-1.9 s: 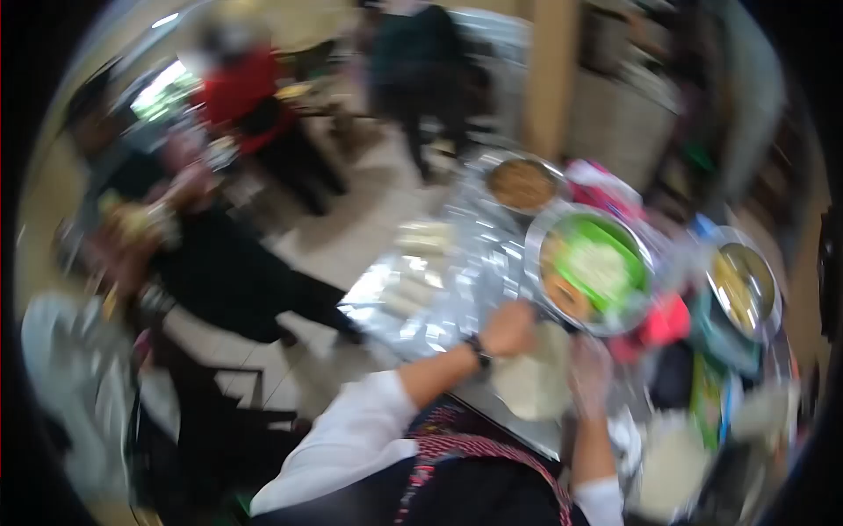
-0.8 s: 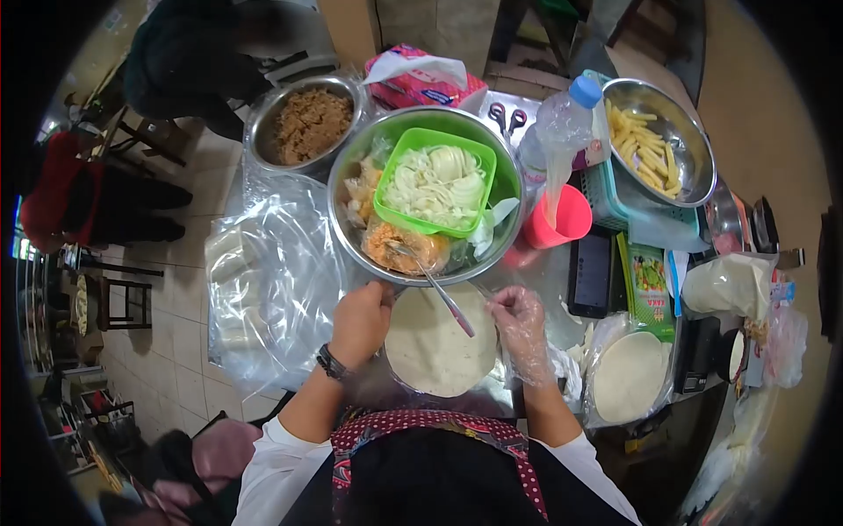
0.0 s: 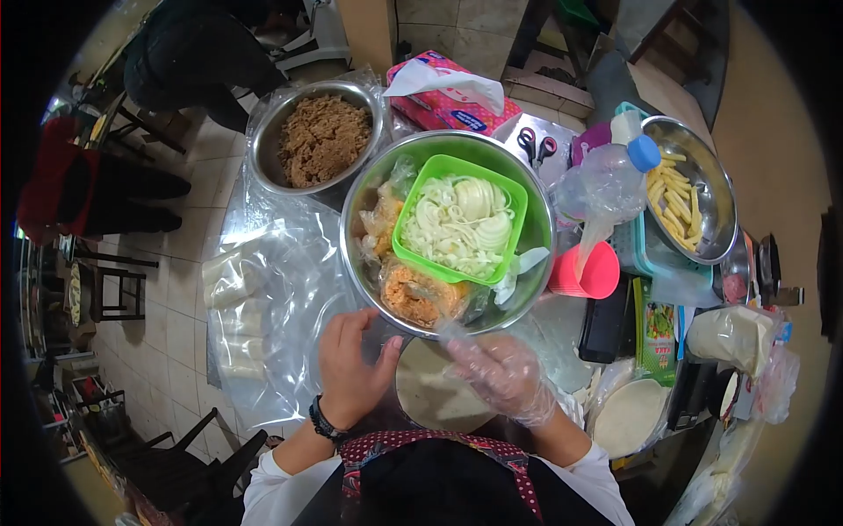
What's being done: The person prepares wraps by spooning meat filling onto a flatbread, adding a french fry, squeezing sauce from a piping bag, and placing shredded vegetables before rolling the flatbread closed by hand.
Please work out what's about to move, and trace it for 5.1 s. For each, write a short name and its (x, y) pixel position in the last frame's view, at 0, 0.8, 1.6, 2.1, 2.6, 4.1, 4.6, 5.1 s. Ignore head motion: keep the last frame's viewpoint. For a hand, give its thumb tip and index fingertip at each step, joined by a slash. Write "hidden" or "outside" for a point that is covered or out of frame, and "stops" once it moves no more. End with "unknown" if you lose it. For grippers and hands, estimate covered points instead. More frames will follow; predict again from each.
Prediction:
metal spoon: (445, 322) (453, 315) (466, 310) (468, 308) (497, 376) (481, 346) stops
scoop of orange meat filling: hidden hidden hidden (425, 304) (450, 373) (451, 414) (449, 404) (450, 402)
left hand: (394, 345)/(378, 323) (398, 354)/(389, 316) (405, 361)/(400, 325) (407, 369)/(401, 324) (392, 398)/(392, 372) (436, 412)/(434, 389) (432, 415)/(438, 390) (429, 415)/(436, 382)
right hand: (456, 374)/(448, 341) (488, 337)/(483, 335) (513, 313)/(498, 309) (513, 311)/(503, 308) (556, 384)/(555, 372) (461, 429)/(475, 402) (465, 422)/(462, 396) (441, 419)/(439, 398)

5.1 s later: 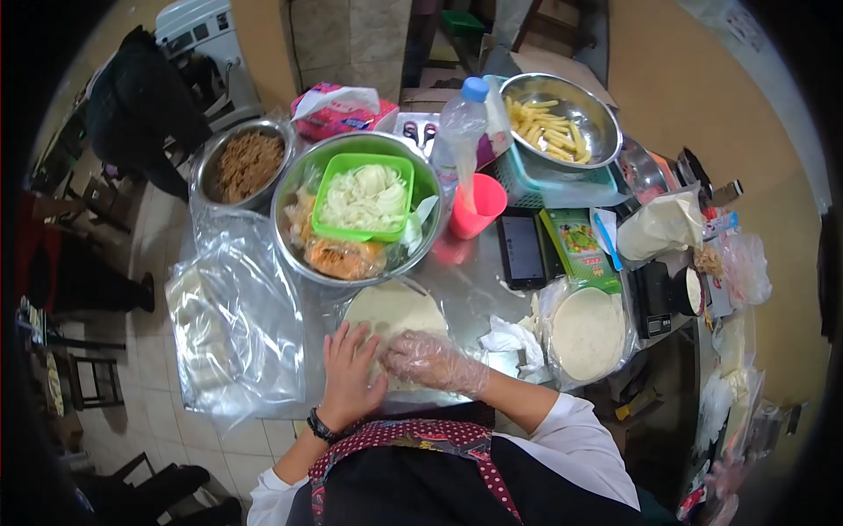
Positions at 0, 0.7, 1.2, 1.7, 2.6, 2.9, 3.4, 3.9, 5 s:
french fry: hidden hidden hidden (582, 146) (389, 379) (404, 374) (399, 363) (395, 357) (401, 360)
piping bag of white sauce: (465, 164) (465, 164) (465, 164) (465, 164) (465, 164) (465, 164) (465, 164) (465, 164) (541, 122)
left hand: (384, 378)/(377, 339) (376, 359)/(367, 344) (356, 361)/(350, 346) (358, 359)/(354, 347) (384, 388)/(385, 377) (396, 381)/(395, 372) (394, 368)/(384, 324) (400, 363)/(385, 313) (564, 99)/(546, 123)
right hand: (397, 378)/(387, 356) (584, 117)/(584, 118) (556, 164)/(549, 153) (577, 146)/(576, 145) (422, 354)/(412, 344) (399, 349)/(388, 336) (421, 372)/(403, 341) (421, 369)/(404, 339) (531, 179)/(544, 161)

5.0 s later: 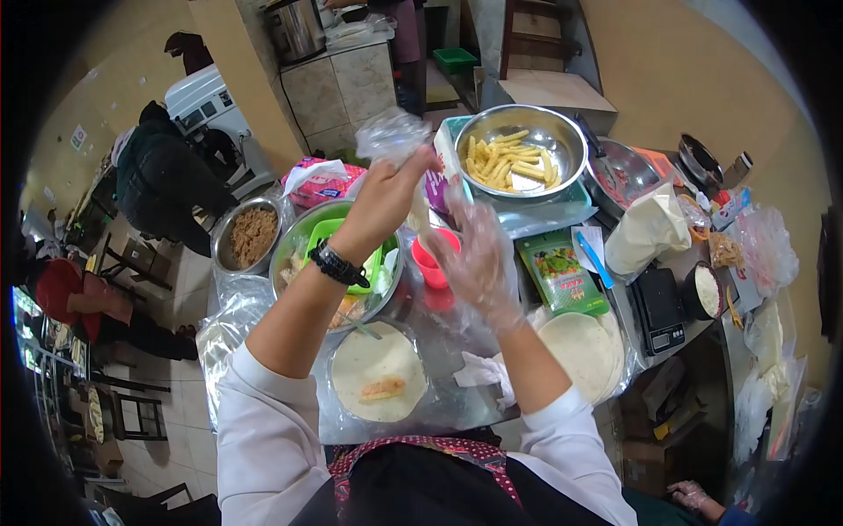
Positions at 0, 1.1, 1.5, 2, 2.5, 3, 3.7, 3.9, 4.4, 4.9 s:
piping bag of white sauce: (408, 178) (346, 330) (360, 316) (379, 313) (442, 249) (443, 204) (405, 279) stops
left hand: (428, 145)/(437, 169) (307, 336)/(348, 372) (329, 317)/(357, 352) (326, 316)/(355, 330) (267, 325)/(271, 261) (291, 324)/(285, 318) (367, 252)/(359, 247) (355, 244)/(350, 244) (359, 259)/(360, 261) (335, 256)/(333, 259)
right hand: (430, 227)/(445, 205) (350, 365)/(350, 335) (361, 356)/(372, 324) (385, 355)/(391, 344) (406, 259)/(418, 267) (422, 224)/(436, 208) (483, 278)/(529, 225) (487, 292)/(502, 258) (458, 319)/(460, 304) (436, 334)/(436, 323)

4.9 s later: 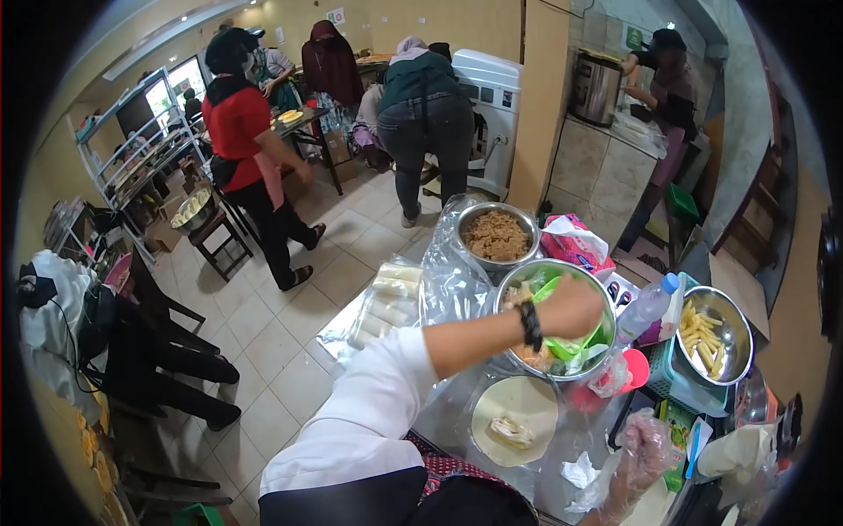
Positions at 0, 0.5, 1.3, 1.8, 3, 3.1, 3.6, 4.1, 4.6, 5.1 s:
pinch of sliced onion: (580, 337) (553, 412) (512, 427) stops
left hand: (584, 320)/(579, 321) (539, 417)/(543, 413) (506, 427)/(505, 425) (494, 422)/(498, 412) (495, 451)/(498, 445) (498, 452)/(499, 446) (502, 447)/(500, 442) stops
right hand: (630, 430)/(635, 422) (552, 425)/(557, 421) (524, 436)/(526, 430) (539, 439)/(542, 435) (516, 457)/(520, 451) (517, 459)/(521, 454) (528, 467)/(528, 466) (527, 468)/(528, 468) (502, 472)/(502, 468) (525, 459)/(532, 453)

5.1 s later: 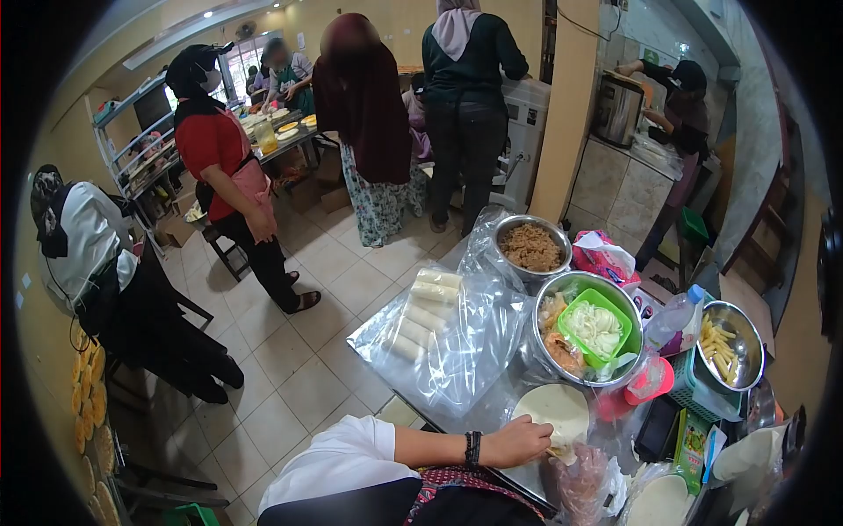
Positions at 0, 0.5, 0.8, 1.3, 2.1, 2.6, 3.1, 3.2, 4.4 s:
left hand: (541, 452)/(538, 448) (506, 464)/(514, 457) (510, 460)/(517, 456) (535, 442)/(537, 435) (525, 466)/(528, 461) (541, 461)/(540, 455) (545, 449)/(546, 444) (547, 448)/(548, 443) (554, 400)/(555, 400)
right hand: (562, 462)/(570, 456) (557, 462)/(562, 458) (558, 455)/(562, 452) (560, 455)/(565, 449) (563, 473)/(571, 464) (566, 468)/(579, 459) (568, 478)/(574, 473) (569, 477)/(576, 470) (543, 435)/(565, 407)

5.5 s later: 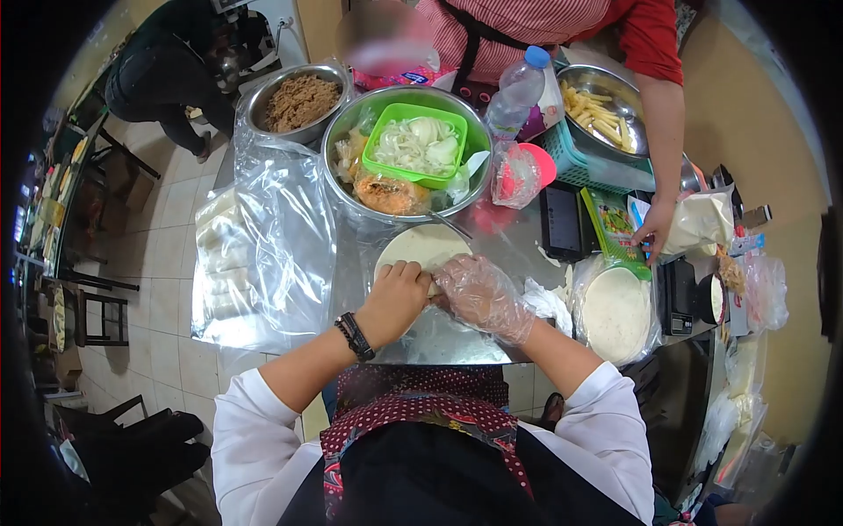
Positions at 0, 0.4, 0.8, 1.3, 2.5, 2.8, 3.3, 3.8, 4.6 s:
left hand: (426, 304)/(425, 286) (427, 303)/(424, 286) (426, 304)/(430, 287) (429, 302)/(432, 282) (444, 296)/(444, 284) (440, 299)/(448, 283) (437, 298)/(446, 281) (436, 298)/(450, 284) (442, 302)/(450, 247)
right hand: (440, 300)/(439, 273) (449, 302)/(439, 277) (449, 291)/(441, 281) (460, 290)/(465, 259) (456, 294)/(454, 257) (507, 289)/(471, 268) (452, 302)/(451, 285) (464, 305)/(459, 290) (458, 297)/(457, 291)

